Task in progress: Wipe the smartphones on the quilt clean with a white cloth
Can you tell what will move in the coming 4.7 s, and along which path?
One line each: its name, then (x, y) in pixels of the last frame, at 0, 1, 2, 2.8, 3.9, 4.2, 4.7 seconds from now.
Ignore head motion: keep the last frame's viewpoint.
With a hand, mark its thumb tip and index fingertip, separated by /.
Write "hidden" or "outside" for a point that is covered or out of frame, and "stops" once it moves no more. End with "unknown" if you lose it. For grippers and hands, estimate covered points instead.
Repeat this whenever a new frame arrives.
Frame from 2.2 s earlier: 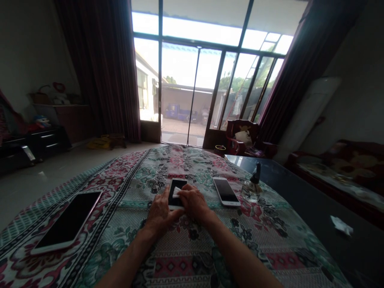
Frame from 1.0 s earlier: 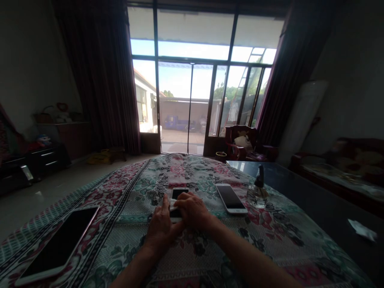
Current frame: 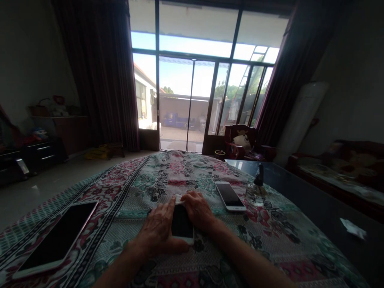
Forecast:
white smartphone with black screen: (182, 219) (179, 218) (181, 220) (181, 219) (180, 218) (182, 223) (179, 234)
white wiping cloth: (179, 199) (173, 212) (181, 204) (181, 197) (182, 195) (181, 197) (180, 202)
left hand: (183, 243)/(178, 200) (174, 245)/(174, 204) (176, 246)/(173, 203) (176, 247)/(174, 203) (175, 247)/(175, 204) (177, 253)/(174, 208) (166, 260)/(171, 223)
right hand: (186, 201)/(181, 202) (177, 220)/(177, 224) (184, 211)/(182, 214) (184, 200)/(182, 204) (185, 196)/(180, 196) (185, 199)/(179, 199) (184, 207)/(178, 204)

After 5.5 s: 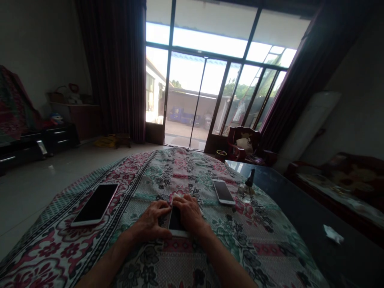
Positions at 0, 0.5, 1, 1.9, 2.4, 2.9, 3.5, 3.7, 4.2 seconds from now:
white wiping cloth: (176, 197) (177, 205) (175, 193) (178, 195) (177, 195) (188, 196) (185, 220) (186, 201) (179, 198)
right hand: (178, 207)/(169, 205) (180, 217)/(170, 213) (179, 201)/(171, 200) (184, 201)/(176, 201) (179, 204)/(171, 204) (193, 202)/(185, 199) (187, 231)/(180, 231) (189, 209)/(181, 208) (181, 208)/(173, 208)

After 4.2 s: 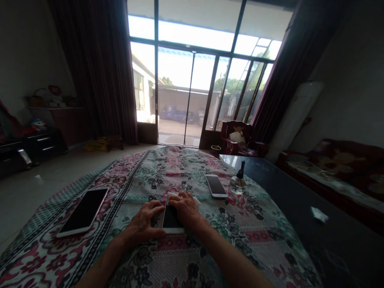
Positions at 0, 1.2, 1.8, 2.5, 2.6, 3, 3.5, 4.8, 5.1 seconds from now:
white wiping cloth: (172, 197) (180, 212) (183, 192) (174, 197) (172, 195) (176, 200) (168, 197) (169, 223) (176, 200)
right hand: (174, 207)/(166, 207) (187, 211)/(184, 202) (189, 193)/(185, 192) (177, 200)/(176, 206) (173, 200)/(172, 205) (180, 202)/(177, 207) (168, 201)/(166, 204) (168, 233)/(169, 236) (180, 201)/(175, 205)

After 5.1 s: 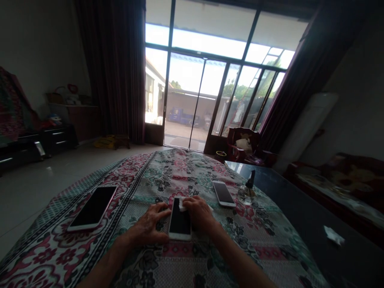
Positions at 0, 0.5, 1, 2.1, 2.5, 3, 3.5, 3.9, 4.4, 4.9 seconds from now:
white wiping cloth: (183, 205) (187, 217) (186, 206) (179, 200) (181, 221) (186, 224) (179, 229) (189, 227) (198, 207) (186, 207)
left hand: (164, 240)/(172, 212) (165, 240)/(174, 211) (166, 238)/(174, 211) (164, 236)/(170, 209) (164, 236)/(171, 210) (163, 233)/(172, 212) (163, 222)/(172, 213) stops
right hand: (186, 206)/(181, 209) (190, 223)/(186, 227) (190, 210)/(185, 210) (180, 207)/(176, 208) (174, 241)/(173, 237) (188, 234)/(180, 234) (175, 243)/(171, 243) (187, 237)/(181, 237) (202, 216)/(194, 207) (186, 215)/(179, 212)

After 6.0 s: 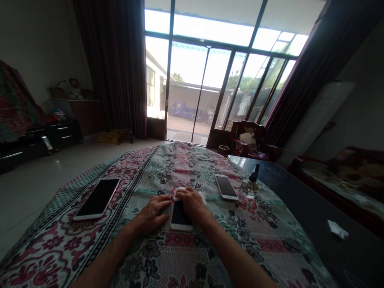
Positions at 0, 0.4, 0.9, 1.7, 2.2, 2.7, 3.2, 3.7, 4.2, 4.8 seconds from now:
white wiping cloth: (181, 193) (179, 211) (181, 195) (184, 211) (181, 195) (187, 203) (179, 198) (179, 211) (181, 190) (180, 219)
right hand: (181, 198)/(173, 200) (176, 222)/(172, 225) (183, 200)/(174, 202) (184, 221)/(179, 224) (184, 202)/(175, 205) (191, 211)/(182, 213) (181, 205)/(173, 208) (177, 224)/(174, 227) (182, 196)/(174, 197) (174, 232)/(176, 235)

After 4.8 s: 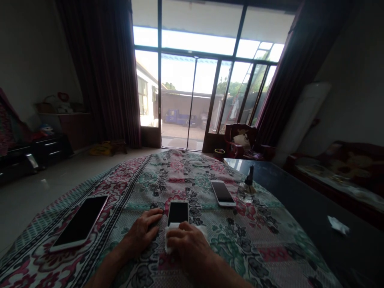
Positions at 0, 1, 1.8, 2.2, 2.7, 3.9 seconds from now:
white smartphone with black screen: (178, 223) (177, 222) (168, 218) stops
white wiping cloth: (175, 235) (182, 209) (180, 211) (177, 201) (183, 215) (179, 201)
left hand: (155, 225)/(163, 216) (178, 246)/(172, 211) (159, 231)/(166, 205) stops
right hand: (169, 251)/(171, 254) (183, 217)/(177, 217) (184, 217)/(176, 217) (182, 205)/(175, 207) (189, 219)/(182, 220) (184, 204)/(178, 204)

